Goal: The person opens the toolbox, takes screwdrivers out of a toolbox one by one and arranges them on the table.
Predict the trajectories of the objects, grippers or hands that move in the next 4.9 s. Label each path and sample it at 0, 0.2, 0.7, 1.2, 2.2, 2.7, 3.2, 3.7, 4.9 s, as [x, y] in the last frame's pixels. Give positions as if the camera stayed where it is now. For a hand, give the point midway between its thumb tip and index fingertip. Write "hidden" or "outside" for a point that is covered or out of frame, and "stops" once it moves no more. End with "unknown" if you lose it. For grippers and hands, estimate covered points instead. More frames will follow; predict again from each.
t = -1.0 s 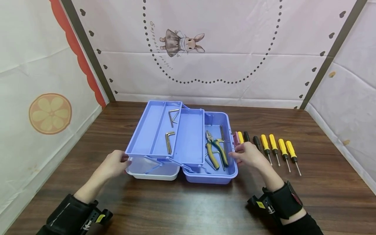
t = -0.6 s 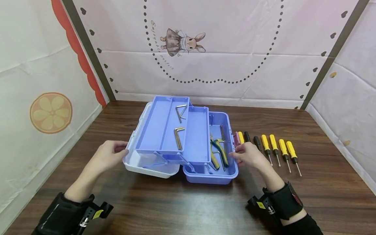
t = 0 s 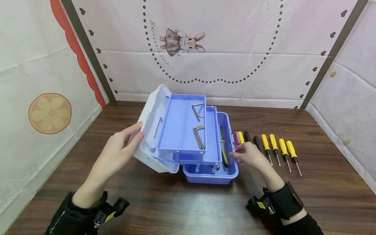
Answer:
blue toolbox with white lid and pink handle: [193, 142] [195, 141] [202, 140] [203, 137] [205, 137] [208, 138] [210, 141] stops
left hand: [138, 128] [149, 127] [178, 127] [198, 132] [215, 135] [174, 129] [184, 134] [188, 135] [189, 135]
right hand: [223, 153] [223, 153] [223, 152] [228, 136] [221, 130] [222, 138] [228, 146] [227, 152] [229, 136]

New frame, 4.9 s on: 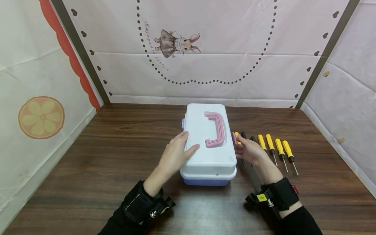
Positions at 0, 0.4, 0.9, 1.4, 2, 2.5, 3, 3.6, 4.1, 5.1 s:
blue toolbox with white lid and pink handle: [209, 144] [208, 144] [208, 144] [208, 144] [208, 144] [208, 144] [208, 144] [205, 143] [199, 141] [201, 138]
right hand: [226, 137] [223, 136] [224, 134] [224, 136] [223, 139] [223, 120] [210, 108] [209, 112] [218, 119] [229, 143]

